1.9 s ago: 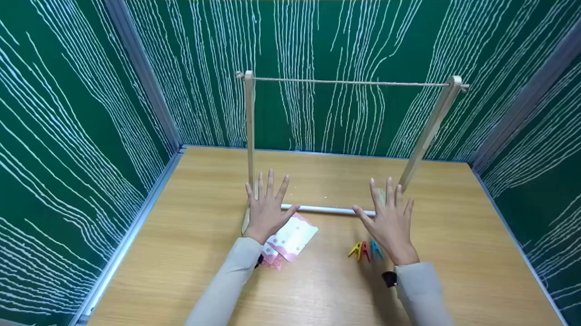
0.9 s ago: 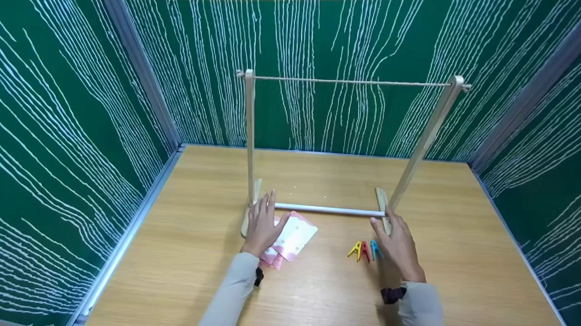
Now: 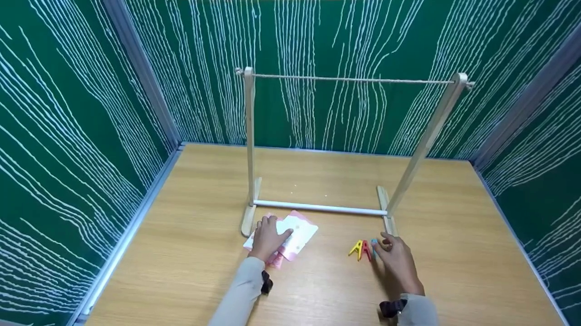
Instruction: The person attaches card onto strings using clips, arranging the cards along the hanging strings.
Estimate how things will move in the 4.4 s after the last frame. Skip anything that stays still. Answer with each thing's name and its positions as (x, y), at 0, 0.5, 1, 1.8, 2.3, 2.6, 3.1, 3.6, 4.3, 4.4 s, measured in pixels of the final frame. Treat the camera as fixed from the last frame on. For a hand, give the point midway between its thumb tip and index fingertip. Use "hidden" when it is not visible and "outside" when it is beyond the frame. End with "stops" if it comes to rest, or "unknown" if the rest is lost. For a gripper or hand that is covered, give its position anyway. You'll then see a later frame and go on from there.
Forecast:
right hand: (390, 236) (388, 246) (390, 248) (387, 250) (387, 251) (387, 251) (387, 250) (388, 251) (392, 248) (393, 247)

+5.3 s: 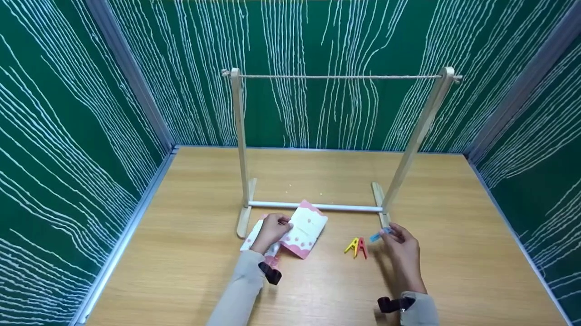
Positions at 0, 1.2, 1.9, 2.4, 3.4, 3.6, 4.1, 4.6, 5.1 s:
pink and white strawberry card: (304, 229) (339, 202) (350, 184) (359, 166) (375, 128) (377, 123) (381, 115) (381, 110) (382, 108)
blue clothespin: (379, 235) (379, 201) (382, 175) (386, 152) (401, 108) (404, 100) (412, 84) (413, 74) (409, 72)
left hand: (303, 222) (336, 204) (345, 185) (353, 167) (366, 133) (367, 128) (370, 119) (370, 113) (372, 112)
right hand: (397, 224) (396, 195) (400, 168) (407, 144) (424, 99) (428, 91) (436, 76) (439, 65) (434, 60)

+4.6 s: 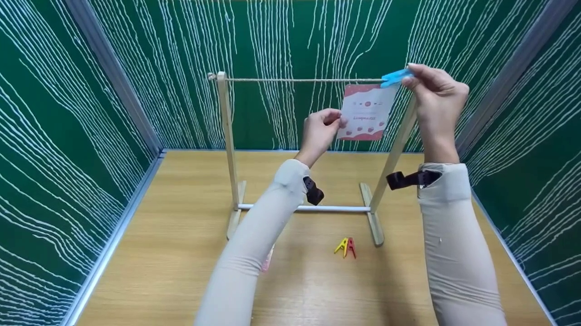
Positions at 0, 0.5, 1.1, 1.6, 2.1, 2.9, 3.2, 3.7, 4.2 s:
blue clothespin: (396, 78) (392, 76) (390, 81) (386, 86) (385, 86) (386, 83) (387, 79) stops
right hand: (419, 69) (415, 64) (412, 68) (404, 71) (401, 72) (400, 70) (401, 67) (405, 67) (409, 77)

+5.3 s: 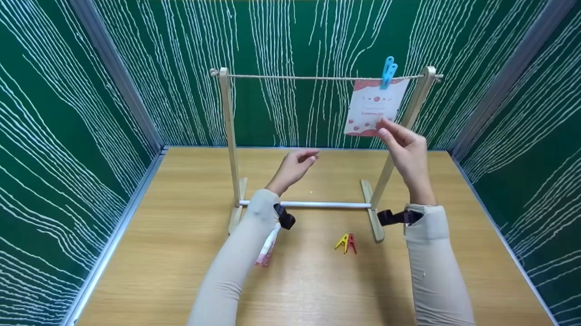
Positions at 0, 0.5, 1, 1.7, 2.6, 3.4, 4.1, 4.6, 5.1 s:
left hand: (329, 153) (313, 173) (299, 185) (282, 203) (270, 212) (267, 216) (268, 220) stops
right hand: (393, 123) (386, 145) (379, 166) (372, 192) (371, 219) (367, 236) (359, 240) stops

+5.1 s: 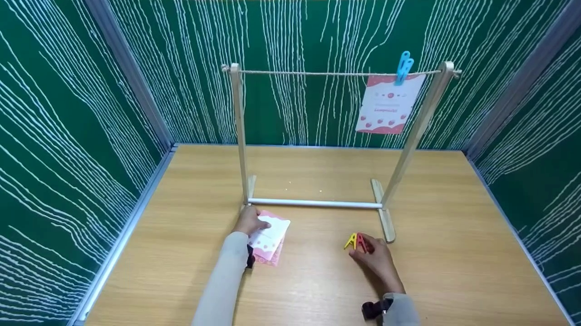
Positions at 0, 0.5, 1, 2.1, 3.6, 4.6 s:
right hand: (368, 241) (369, 243) (369, 245) (369, 243) (377, 242) (381, 236)

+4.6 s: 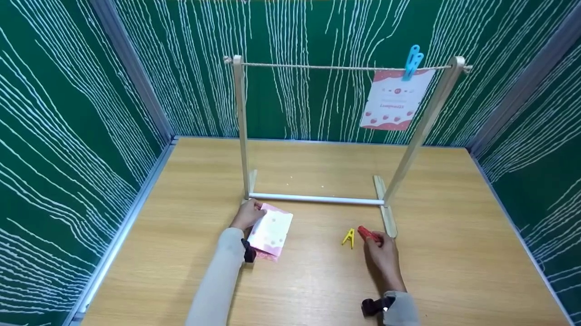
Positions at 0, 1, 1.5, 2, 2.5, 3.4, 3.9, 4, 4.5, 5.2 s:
pink and white strawberry card: (271, 229) (273, 229) (278, 227) (283, 220) (291, 207) (303, 188) (310, 177) (310, 175) (317, 159) (325, 142)
red clothespin: (368, 235) (373, 234) (375, 229) (375, 223) (374, 217) (370, 200) (367, 186) (366, 183) (365, 162) (363, 135)
left hand: (275, 208) (279, 209) (284, 204) (290, 197) (294, 187) (304, 167) (309, 157) (310, 154) (316, 140) (323, 122)
right hand: (382, 234) (389, 228) (392, 221) (391, 215) (389, 209) (385, 193) (382, 177) (381, 175) (380, 155) (381, 127)

